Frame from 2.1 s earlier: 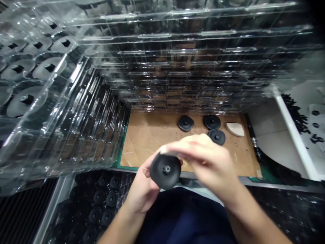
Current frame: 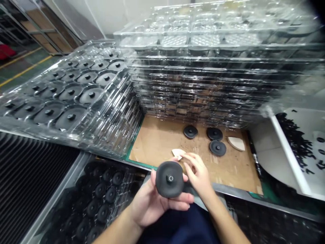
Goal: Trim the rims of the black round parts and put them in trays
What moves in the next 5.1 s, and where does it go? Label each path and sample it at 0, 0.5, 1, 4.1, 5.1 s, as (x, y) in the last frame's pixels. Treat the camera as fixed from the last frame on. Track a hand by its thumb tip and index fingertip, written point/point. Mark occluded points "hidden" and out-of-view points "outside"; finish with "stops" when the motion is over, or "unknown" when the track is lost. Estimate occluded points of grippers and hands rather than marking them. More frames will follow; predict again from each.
black round part: (170, 180) (189, 228) outside hidden hidden
black round part: hidden hidden hidden (243, 129) (163, 169)
left hand: (154, 170)/(179, 165) outside/(170, 195) outside/(174, 185) (184, 130)/(202, 135) (155, 157)/(173, 159)
right hand: (185, 162)/(179, 156) (216, 208)/(212, 194) outside (244, 149)/(238, 101) (164, 188)/(163, 157)

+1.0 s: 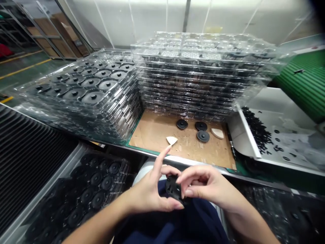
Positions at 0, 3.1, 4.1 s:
black round part: hidden (209, 102) (159, 144)
left hand: (184, 211)/(167, 145) (176, 115)/(189, 119) (153, 133)/(168, 138)
right hand: (183, 196)/(178, 186) (211, 115)/(207, 87) (159, 158)/(159, 136)

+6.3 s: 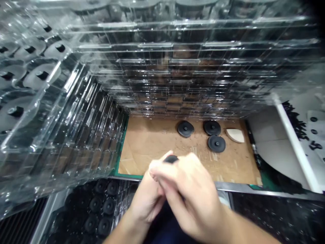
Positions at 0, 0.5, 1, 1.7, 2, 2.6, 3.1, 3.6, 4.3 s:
black round part: (171, 161) (172, 179) (174, 201) (166, 162) (163, 165) (178, 185) (175, 183) (181, 175) (163, 160)
cream wedge-shaped pad: (177, 163) (177, 169) (182, 161) (185, 157) (183, 158) (174, 166) (186, 215) (196, 196) (197, 154)
right hand: (172, 185)/(157, 176) (181, 173)/(163, 174) (176, 184)/(157, 184) (186, 158)/(183, 151) (181, 168)/(176, 164) (183, 179)/(168, 172) (181, 201)/(167, 201) (203, 194)/(189, 196) (196, 153)/(189, 149)

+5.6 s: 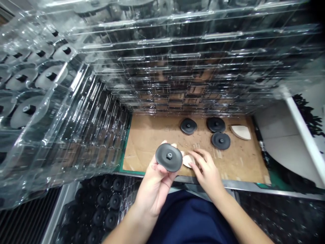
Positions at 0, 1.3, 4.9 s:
black round part: (169, 157) (171, 166) (166, 176)
cream wedge-shaped pad: (187, 161) (190, 176) (185, 166)
left hand: (166, 162)/(167, 143) (169, 176)/(166, 148) (158, 188)/(164, 157)
right hand: (191, 161)/(187, 153) (192, 171)/(184, 168) (189, 161)/(182, 159)

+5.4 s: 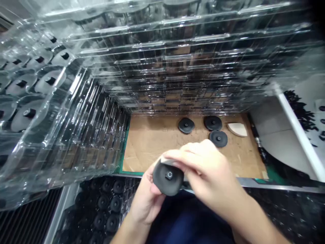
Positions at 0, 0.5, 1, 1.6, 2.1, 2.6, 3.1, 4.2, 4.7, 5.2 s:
black round part: (168, 177) (162, 173) (156, 169) (157, 166) (160, 179) (164, 174) hidden (165, 172) (168, 181) (162, 182)
cream wedge-shaped pad: (169, 161) (181, 162) (189, 162) (163, 178) (171, 148) (197, 157) hidden (153, 185) (184, 181) (179, 163)
right hand: (171, 166)/(155, 166) (168, 165)/(151, 162) (187, 161)/(182, 157) (167, 173)/(156, 163) (181, 150)/(167, 149) (193, 160)/(185, 152) (177, 175)/(157, 175) (170, 197)/(154, 185) (188, 186)/(173, 178) (169, 182)/(154, 188)

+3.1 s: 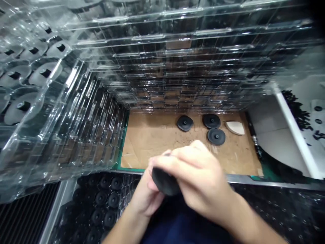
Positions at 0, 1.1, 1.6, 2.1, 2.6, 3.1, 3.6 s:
black round part: hidden (164, 169) (167, 177) (161, 178) (153, 179) (168, 185) outside
cream wedge-shaped pad: hidden (152, 181) (183, 178) (178, 161) (175, 152) stops
right hand: (177, 171)/(157, 171) (170, 193)/(154, 180) (187, 182)/(172, 175) (168, 178)/(153, 184) (187, 156)/(181, 152) (192, 172)/(186, 168) outside

